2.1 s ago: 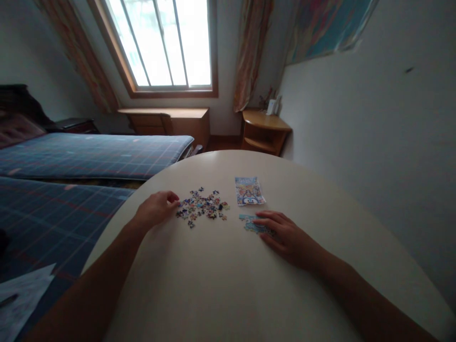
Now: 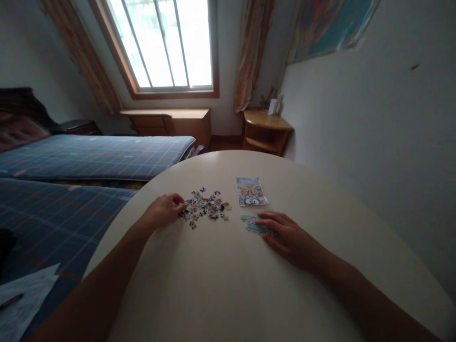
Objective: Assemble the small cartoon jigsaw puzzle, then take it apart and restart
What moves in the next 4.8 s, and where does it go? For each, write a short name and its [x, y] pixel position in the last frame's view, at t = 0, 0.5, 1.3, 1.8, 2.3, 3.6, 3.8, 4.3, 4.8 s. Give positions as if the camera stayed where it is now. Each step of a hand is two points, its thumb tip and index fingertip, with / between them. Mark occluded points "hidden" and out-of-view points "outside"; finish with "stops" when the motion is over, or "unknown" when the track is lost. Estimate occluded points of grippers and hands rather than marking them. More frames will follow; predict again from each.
light blue puzzle piece: [185, 206] [191, 201] [242, 232] [244, 232] stops
partly assembled blue puzzle section: [256, 224] [256, 224] [257, 237] stops
left hand: [184, 205]/[183, 207] [191, 200]/[191, 201] [235, 233]/[239, 236] [240, 234]/[241, 232] [242, 238]/[244, 237] stops
right hand: [265, 235]/[255, 224] [265, 235]/[255, 224] [255, 246]/[246, 233] [250, 239]/[247, 234] [250, 240]/[247, 235] [255, 240]/[250, 237] stops

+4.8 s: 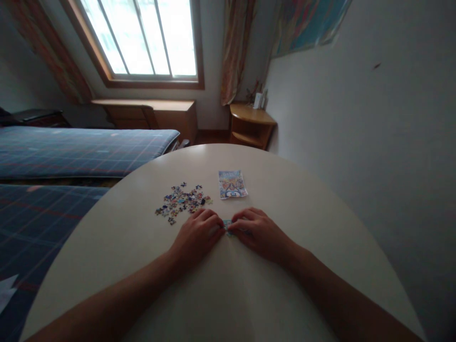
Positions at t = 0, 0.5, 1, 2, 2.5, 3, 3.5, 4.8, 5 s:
dark multicolored puzzle piece: hidden hidden hidden [160, 211] [159, 210] [156, 207] hidden [150, 208] [150, 208]
blue and white puzzle piece: hidden hidden hidden hidden hidden hidden [168, 196] [158, 192] [158, 193]
left hand: [222, 228]/[222, 229] [221, 230]/[229, 230] [221, 235]/[232, 229] [161, 198]/[160, 199] [159, 204]/[157, 207] [157, 204]/[156, 205] [173, 198]/[172, 195] [162, 190]/[162, 191] [161, 191]/[160, 191]
right hand: [235, 232]/[229, 231] [237, 233]/[230, 230] [239, 233]/[231, 227] [242, 231]/[236, 226] stops

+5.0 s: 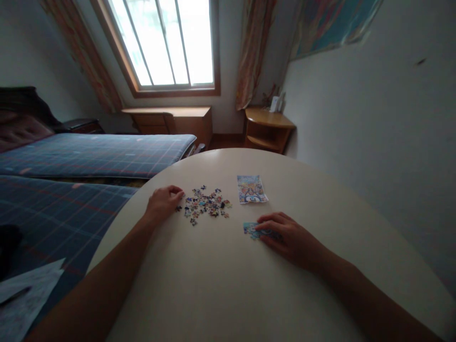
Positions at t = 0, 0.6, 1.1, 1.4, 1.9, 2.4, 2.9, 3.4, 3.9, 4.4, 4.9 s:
left hand: [183, 193]/[182, 193] [181, 206]/[179, 197] [186, 215]/[182, 194] [191, 224]/[184, 192] [194, 225]/[188, 193] [211, 238]/[215, 213] [223, 239]/[225, 213] [223, 243]/[221, 217] [220, 230]/[216, 212] [216, 218]/[210, 200] [211, 207]/[209, 193]

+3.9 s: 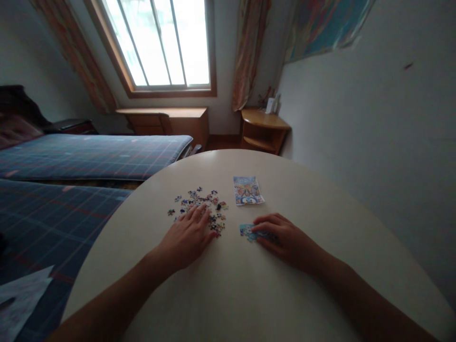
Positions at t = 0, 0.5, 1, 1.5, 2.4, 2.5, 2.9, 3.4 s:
left hand: [216, 232]/[212, 213] [212, 220]/[206, 202] [207, 208]/[205, 194] [220, 218]/[221, 202] [221, 220]/[224, 208] [220, 220]/[224, 207] [218, 217]/[222, 205] [208, 209]/[208, 198]
right hand: [259, 238]/[253, 233] [259, 238]/[253, 233] [259, 239]/[253, 233] [259, 238]/[253, 233] [259, 238]/[252, 233] [259, 238]/[252, 233] [260, 237]/[252, 232] [261, 241]/[253, 223]

